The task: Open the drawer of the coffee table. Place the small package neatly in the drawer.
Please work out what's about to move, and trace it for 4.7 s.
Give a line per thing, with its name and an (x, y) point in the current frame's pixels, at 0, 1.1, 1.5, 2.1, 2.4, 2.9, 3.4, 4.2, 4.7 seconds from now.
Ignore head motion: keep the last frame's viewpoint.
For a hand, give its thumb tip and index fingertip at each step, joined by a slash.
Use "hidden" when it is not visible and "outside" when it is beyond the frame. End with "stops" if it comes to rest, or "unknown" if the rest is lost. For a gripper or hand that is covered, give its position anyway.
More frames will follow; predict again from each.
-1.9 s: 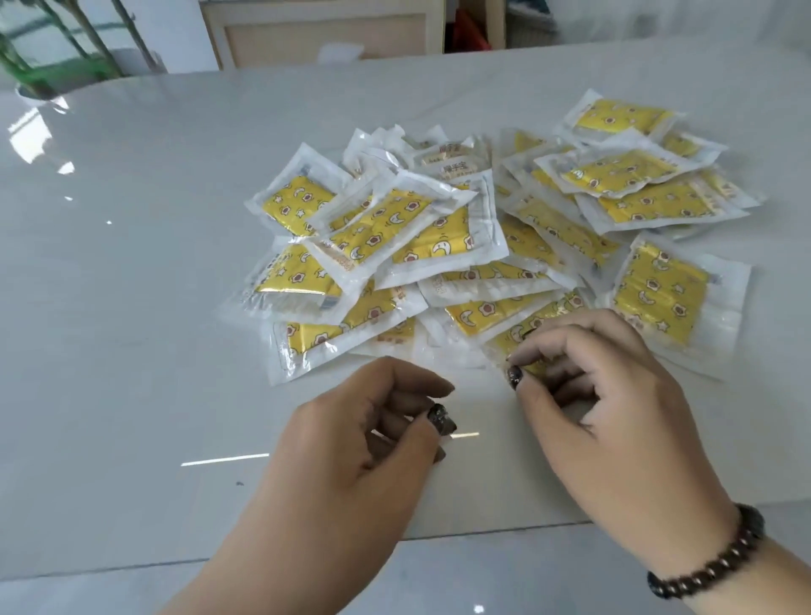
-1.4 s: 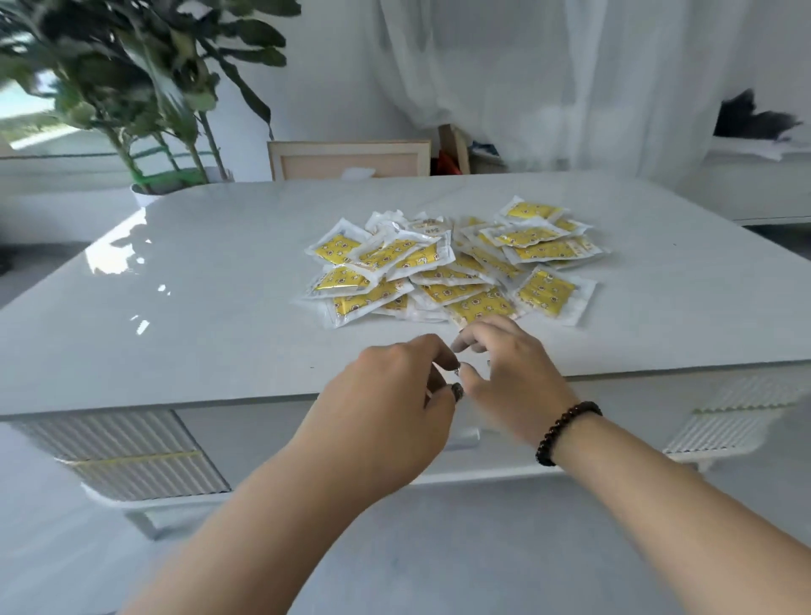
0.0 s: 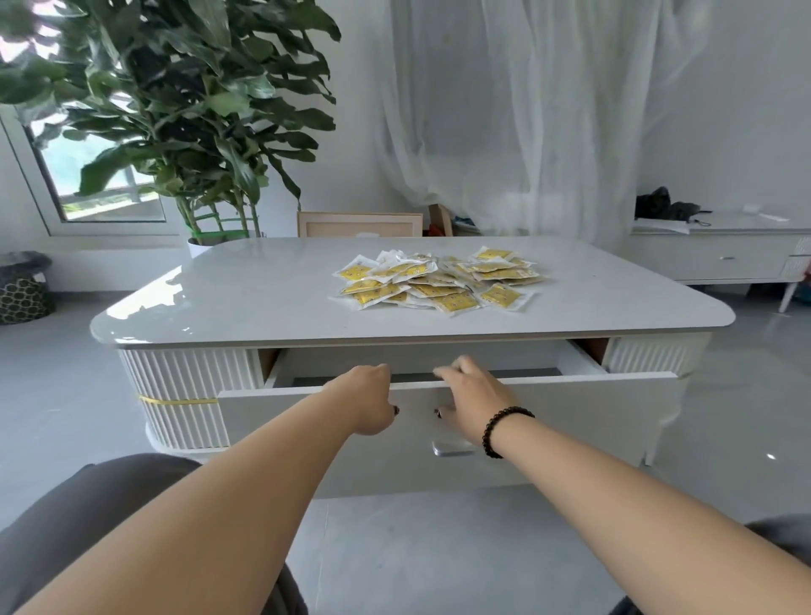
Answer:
white coffee table drawer: (450, 421) (402, 384) stops
stack of yellow packets: (378, 294) (378, 294) (378, 294) (381, 286) (378, 280) (359, 276) (354, 280) (372, 287) (360, 283)
left hand: (395, 406)/(383, 384) (410, 388)/(396, 379) (376, 310)/(364, 309) (387, 287)/(351, 263) (378, 286)/(352, 251) (347, 272)/(325, 271) (360, 282)/(352, 274) (371, 281)/(364, 282) (352, 273)/(350, 278)
right hand: (452, 402)/(437, 376) (448, 387)/(449, 393) (439, 309)/(444, 316) (416, 268)/(422, 284) (401, 272)/(406, 290) (403, 280)/(415, 267) (411, 271)/(428, 273) (413, 285)/(452, 276) (421, 266)/(419, 275)

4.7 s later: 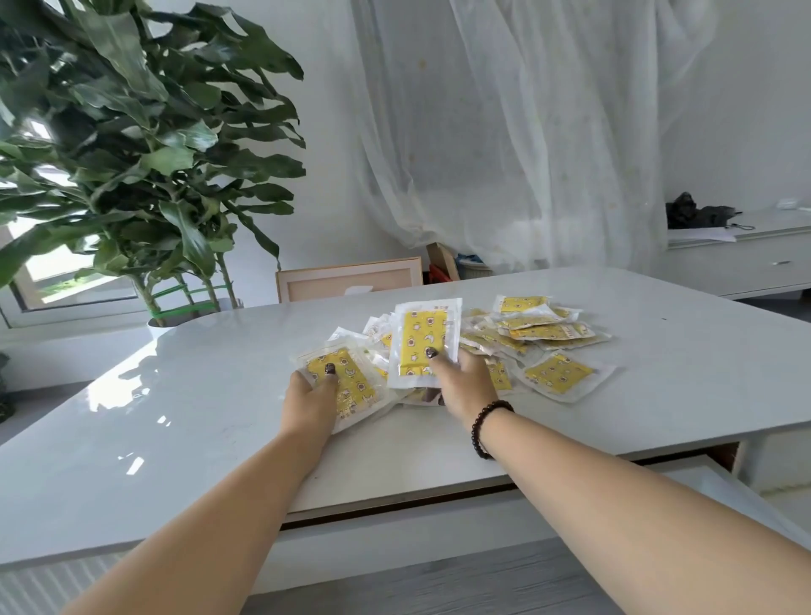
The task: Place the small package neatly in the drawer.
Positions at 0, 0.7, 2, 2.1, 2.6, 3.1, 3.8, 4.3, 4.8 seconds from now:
stack of yellow packets: hidden hidden (414, 366) (411, 367) (419, 363) (380, 376) (491, 455) (429, 535) (406, 552)
stack of yellow packets: (342, 383) (285, 369) (316, 384) (319, 386) (311, 405) (360, 504) (323, 442) (312, 543) (298, 614)
left hand: (329, 369)/(327, 375) (283, 375)/(255, 376) (321, 387)/(319, 370) (324, 388)/(322, 373) (314, 406)/(323, 389) (344, 498)/(362, 482) (279, 417)/(277, 419) (312, 465)/(338, 494) (328, 495)/(364, 513)
right hand: (430, 350)/(429, 364) (399, 363)/(411, 351) (404, 352)/(434, 345) (399, 353)/(426, 354) (420, 364)/(436, 344) (379, 387)/(368, 364) (461, 445)/(468, 358) (401, 539)/(429, 415) (375, 554)/(436, 371)

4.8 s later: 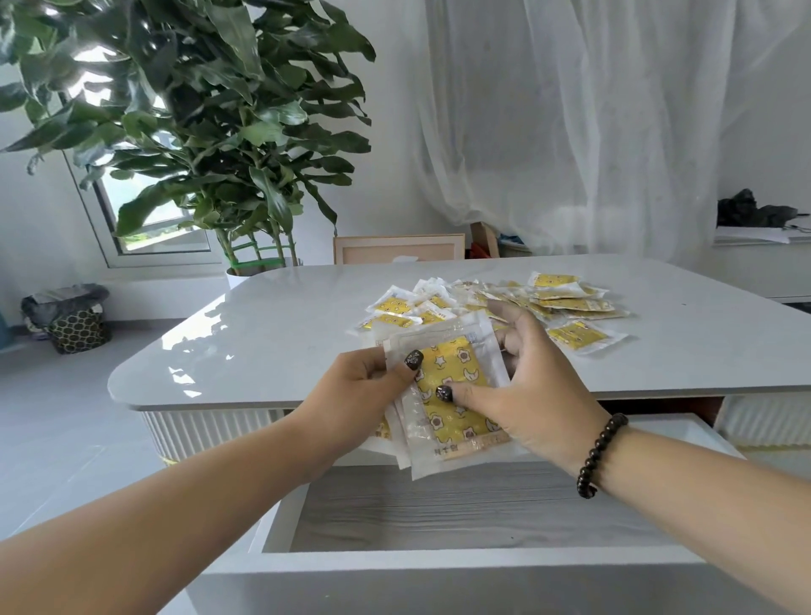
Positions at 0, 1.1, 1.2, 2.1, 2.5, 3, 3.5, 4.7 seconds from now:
stack of yellow packets: (454, 396) (457, 417) (450, 414) (431, 440) (433, 447) (406, 386) (387, 467) (333, 502)
stack of yellow packets: (390, 418) (390, 428) (384, 428) (356, 447) (358, 452) (340, 436) (273, 403) (283, 406)
left hand: (410, 361)/(430, 373) (437, 419)/(440, 391) (429, 414)/(434, 386) (407, 416)/(409, 404) (413, 418)/(410, 407) (376, 398)/(374, 404) (277, 410)/(291, 393) (269, 407)/(284, 382)
right hand: (437, 389)/(481, 297) (447, 371)/(468, 336) (445, 370)/(471, 340) (433, 419)/(430, 390) (427, 399)/(436, 389) (420, 381)/(439, 350) (381, 442)/(380, 414) (342, 511)/(362, 469)

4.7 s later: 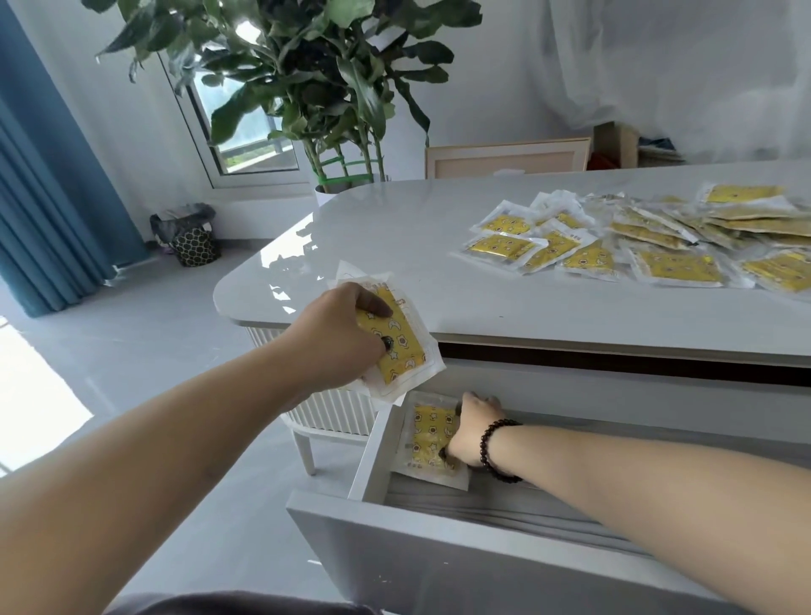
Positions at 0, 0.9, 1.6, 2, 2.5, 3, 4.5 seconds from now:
stack of yellow packets: (390, 336) (410, 348) (518, 338) (534, 320) (502, 352) (489, 407) (478, 447)
left hand: (375, 337)/(391, 308) (405, 352)/(412, 303) (495, 327)/(514, 331) (494, 308)/(530, 304) (502, 363)/(513, 339) (475, 424)/(497, 407) (455, 488)/(456, 498)
right hand: (445, 450)/(465, 409) (416, 464)/(442, 406) (569, 353)/(613, 370) (611, 336)/(660, 348) (547, 360)/(568, 371) (512, 423)/(508, 422) (502, 424)/(523, 415)

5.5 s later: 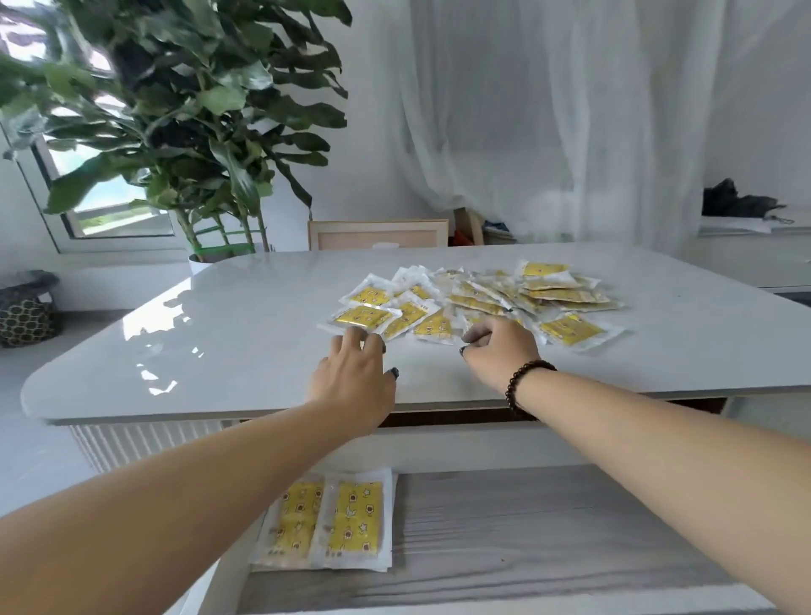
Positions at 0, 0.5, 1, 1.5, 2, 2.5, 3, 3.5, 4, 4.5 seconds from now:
bunch of yellow packets: (504, 325) (504, 325) (446, 323) (448, 323) (483, 294) (449, 316) (468, 318) (484, 314) (502, 311) (509, 317)
bunch of yellow packets: hidden hidden hidden hidden hidden hidden (399, 311) (381, 307) (424, 295) (443, 299)
left hand: (393, 360)/(380, 346) (384, 314)/(336, 303) (371, 327)/(327, 310) (343, 307)/(346, 305) (395, 322)/(372, 284) (405, 326)/(420, 314) (389, 310)/(394, 296) (385, 317)/(359, 299) (429, 288)/(416, 290) (445, 291)/(434, 288)
right hand: (470, 351)/(464, 345) (446, 318)/(474, 305) (459, 331)/(447, 330) (422, 338)/(465, 298) (486, 301)/(517, 263) (441, 309)/(474, 275) (457, 297)/(503, 289) (484, 291)/(507, 292) (518, 289)/(535, 288) (518, 297)/(535, 293)

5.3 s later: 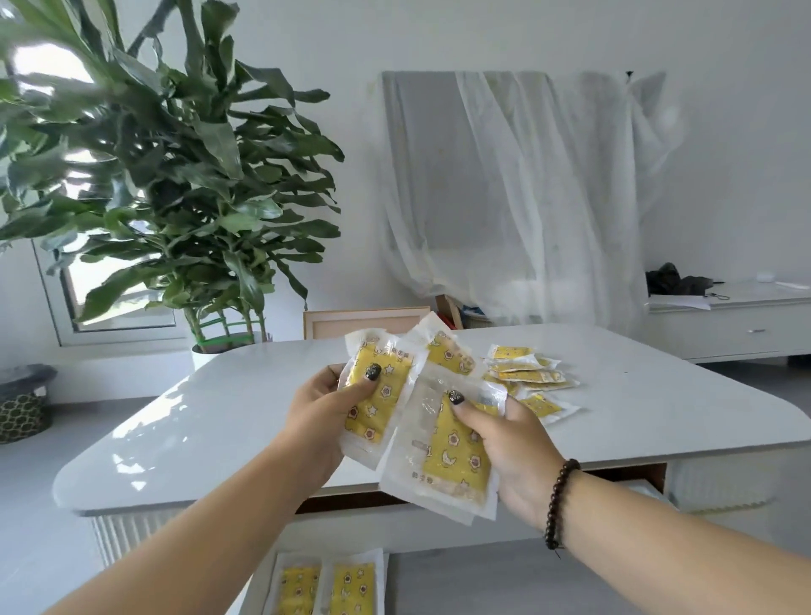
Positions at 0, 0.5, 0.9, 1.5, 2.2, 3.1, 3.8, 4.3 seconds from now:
bunch of yellow packets: (450, 444) (495, 450) (468, 521) (476, 493) (491, 506) (501, 538) (493, 481) (504, 569)
bunch of yellow packets: (383, 393) (386, 392) (389, 445) (385, 478) (387, 501) (389, 499) (395, 442) (394, 495)
left hand: (376, 385)/(375, 375) (376, 371)/(385, 367) (389, 437)/(400, 425) (402, 448)/(395, 430) (399, 473)/(401, 459) (397, 479)/(391, 455) (382, 468)/(382, 449) (398, 487)/(387, 463)
right hand: (447, 404)/(451, 397) (467, 414)/(461, 383) (437, 492)/(416, 455) (457, 453)/(445, 428) (459, 467)/(450, 450) (444, 489)/(441, 448) (460, 443)/(470, 416) (455, 516)/(424, 460)

